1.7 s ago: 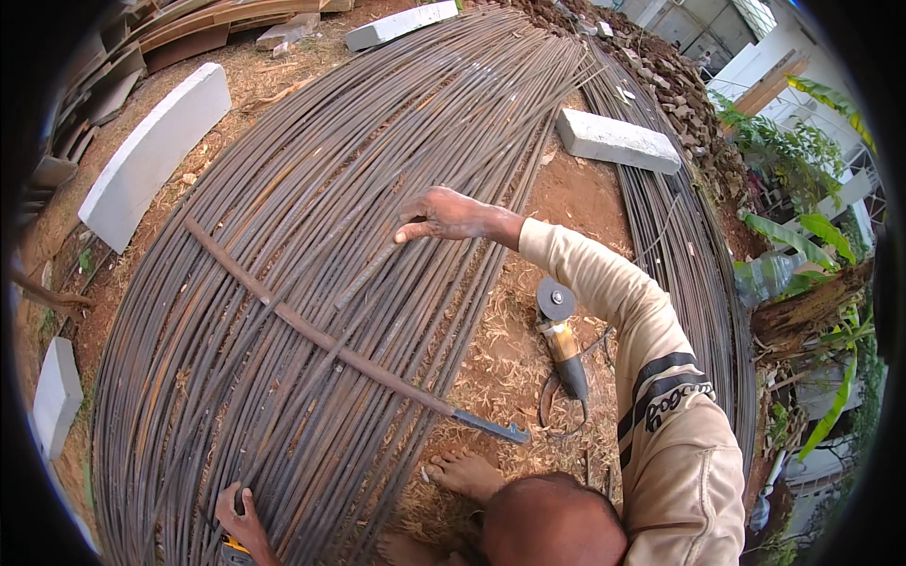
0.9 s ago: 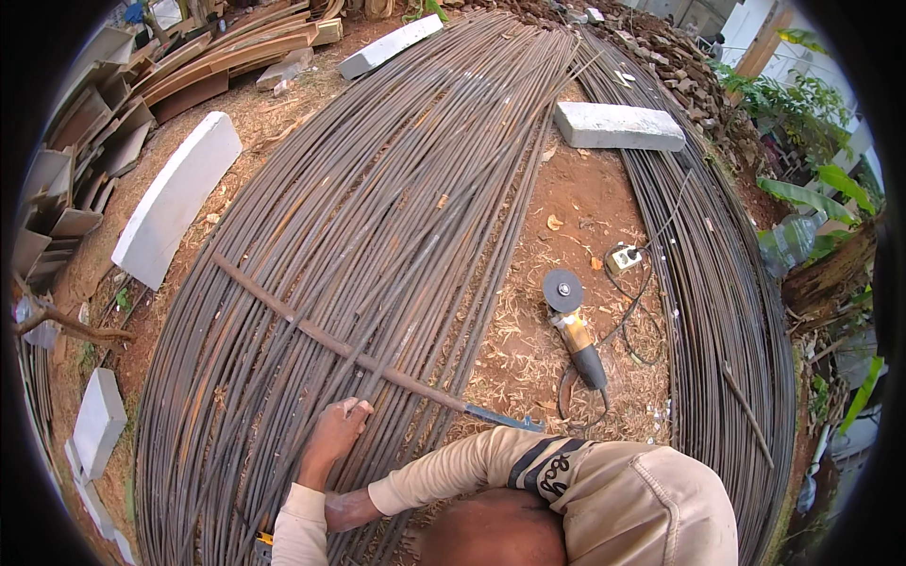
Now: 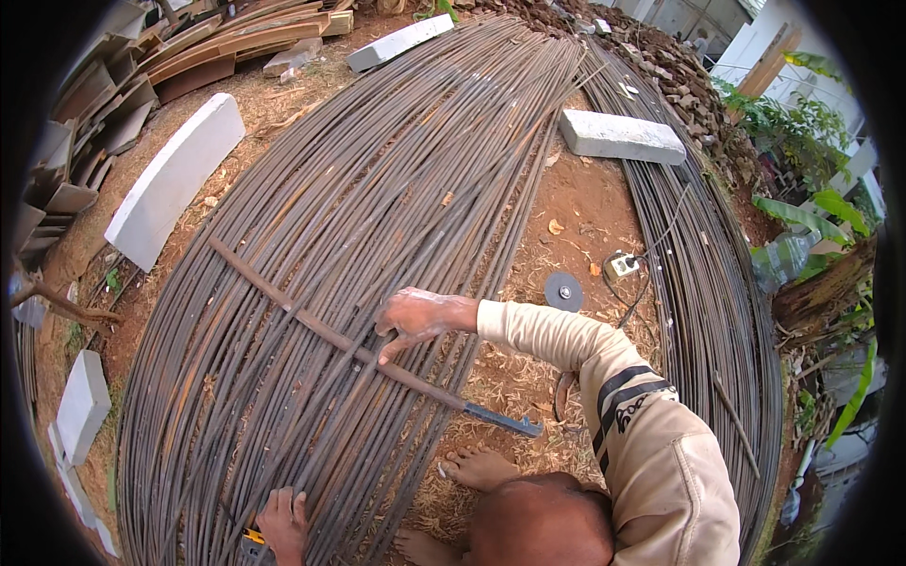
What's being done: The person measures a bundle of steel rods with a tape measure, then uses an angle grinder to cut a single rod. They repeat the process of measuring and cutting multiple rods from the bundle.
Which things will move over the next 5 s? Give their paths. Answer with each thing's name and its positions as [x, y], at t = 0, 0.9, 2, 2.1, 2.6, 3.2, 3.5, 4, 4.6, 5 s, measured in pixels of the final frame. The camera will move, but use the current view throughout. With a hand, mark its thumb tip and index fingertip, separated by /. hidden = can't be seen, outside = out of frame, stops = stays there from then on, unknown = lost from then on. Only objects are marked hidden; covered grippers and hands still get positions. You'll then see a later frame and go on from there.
long ribbed steel rod: [374, 357] [380, 361] [349, 349] [349, 349] [349, 353] [347, 347] [350, 357] [353, 346] [344, 352] [356, 349]
short cut piece of rebar: [307, 478] [308, 480] [272, 458] [272, 457] [275, 466] [268, 457] [281, 473] [281, 461] [282, 453] [287, 453]
left hand: [301, 493]/[288, 493] [309, 497]/[298, 499] [271, 477]/[258, 480] [275, 479]/[261, 482] [281, 482]/[271, 480] [289, 465]/[274, 460] [301, 468]/[286, 463] [300, 459]/[281, 451] [287, 465]/[268, 459] [283, 470]/[264, 467]
right hand: [383, 368]/[402, 334] [384, 376]/[416, 343] [344, 358]/[383, 325] [346, 357]/[380, 323] [352, 361]/[389, 326] [385, 336]/[378, 318] [392, 331]/[384, 315] [387, 315]/[381, 296] [416, 458]/[413, 444] [512, 392]/[513, 385]

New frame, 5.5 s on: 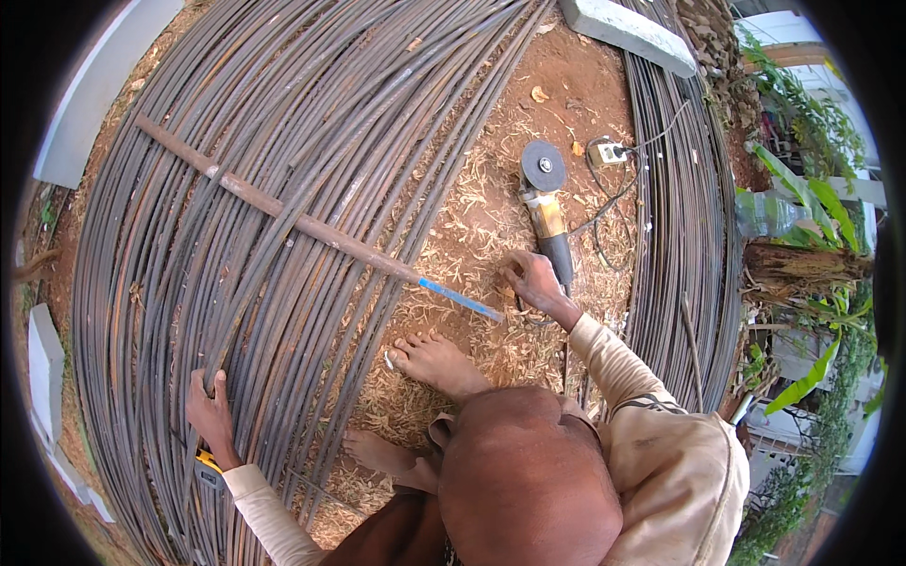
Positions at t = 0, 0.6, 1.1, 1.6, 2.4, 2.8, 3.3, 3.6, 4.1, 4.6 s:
short cut piece of rebar: [217, 361] [196, 351] [191, 352] [208, 363] [226, 326] stops
thin short steel rod: [340, 502] [340, 502] [340, 502] [340, 502] [374, 508] [381, 503] outside outside outside outside
left hand: [218, 371]/[201, 370] [203, 373]/[185, 369] [200, 371]/[184, 370] [212, 373]/[197, 374] [373, 512]/[365, 518] [358, 488]/[352, 493] outside outside outside [279, 554]/[275, 551]
right hand: [505, 271]/[507, 263] [468, 390]/[469, 390] [605, 347]/[606, 346] [607, 327]/[614, 324] [357, 252]/[351, 252] [302, 337]/[296, 347] [296, 316]/[287, 329] [295, 337]/[287, 347] [313, 302]/[302, 317] [269, 396]/[258, 403]

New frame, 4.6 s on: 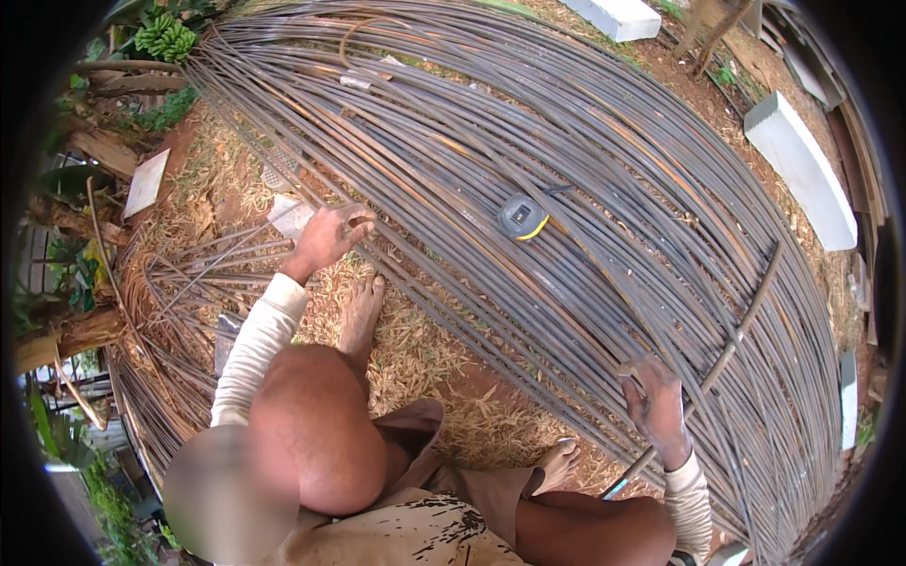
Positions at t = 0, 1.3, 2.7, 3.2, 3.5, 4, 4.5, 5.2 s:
long ribbed steel rod: [699, 396] [699, 396] [699, 396] [699, 396] [699, 396] [699, 396] [701, 397] [681, 401]
small white chalk piece: hidden [480, 134] [481, 138] [501, 122] hidden hidden hidden hidden
left hand: [372, 227]/[369, 215] [467, 143]/[466, 126] [468, 142]/[465, 126] [461, 142]/[460, 128] [470, 132]/[474, 113] [523, 200]/[533, 191] [507, 188]/[513, 178] [527, 215]/[521, 203]
right hand: [625, 379]/[625, 368] [491, 143]/[496, 141] [494, 145]/[500, 142] [518, 139]/[522, 139] [596, 242]/[595, 238] [694, 426]/[689, 426] [706, 408]/[680, 418] [709, 457]/[712, 439]

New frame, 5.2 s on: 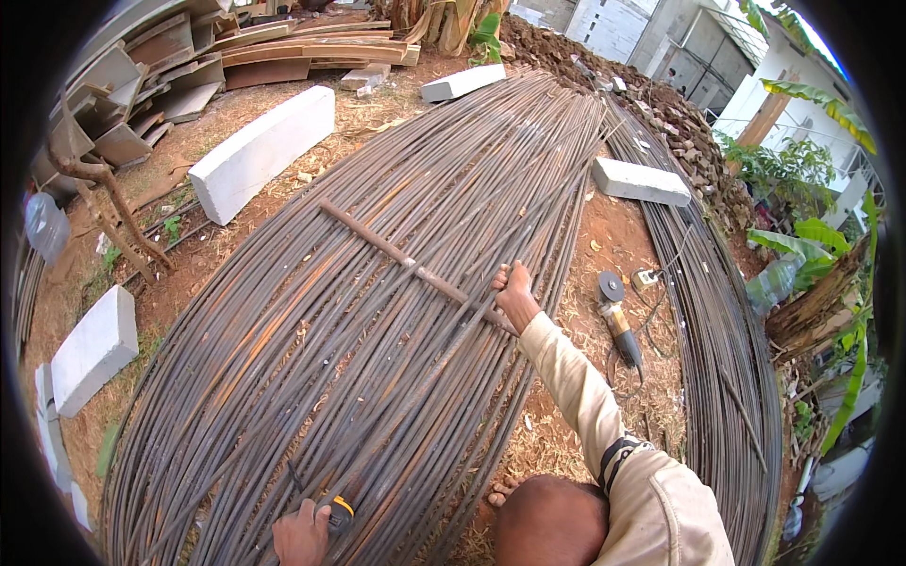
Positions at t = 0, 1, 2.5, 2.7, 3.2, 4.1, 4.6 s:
long ribbed steel rod: [471, 301] [425, 284] [416, 274] [416, 275] [412, 278] [407, 280] [380, 281]
left hand: [325, 510]/[313, 509] [289, 463]/[274, 460] [261, 445]/[250, 435] [280, 434]/[264, 427] [298, 415]/[282, 410] [292, 425]/[275, 425] [270, 424]/[265, 419]
right hand: [522, 260]/[505, 264] [477, 231]/[465, 234] [497, 205]/[482, 212] [479, 209]/[469, 220] [470, 219]/[468, 227] [454, 233]/[452, 246] [446, 235]/[445, 248]

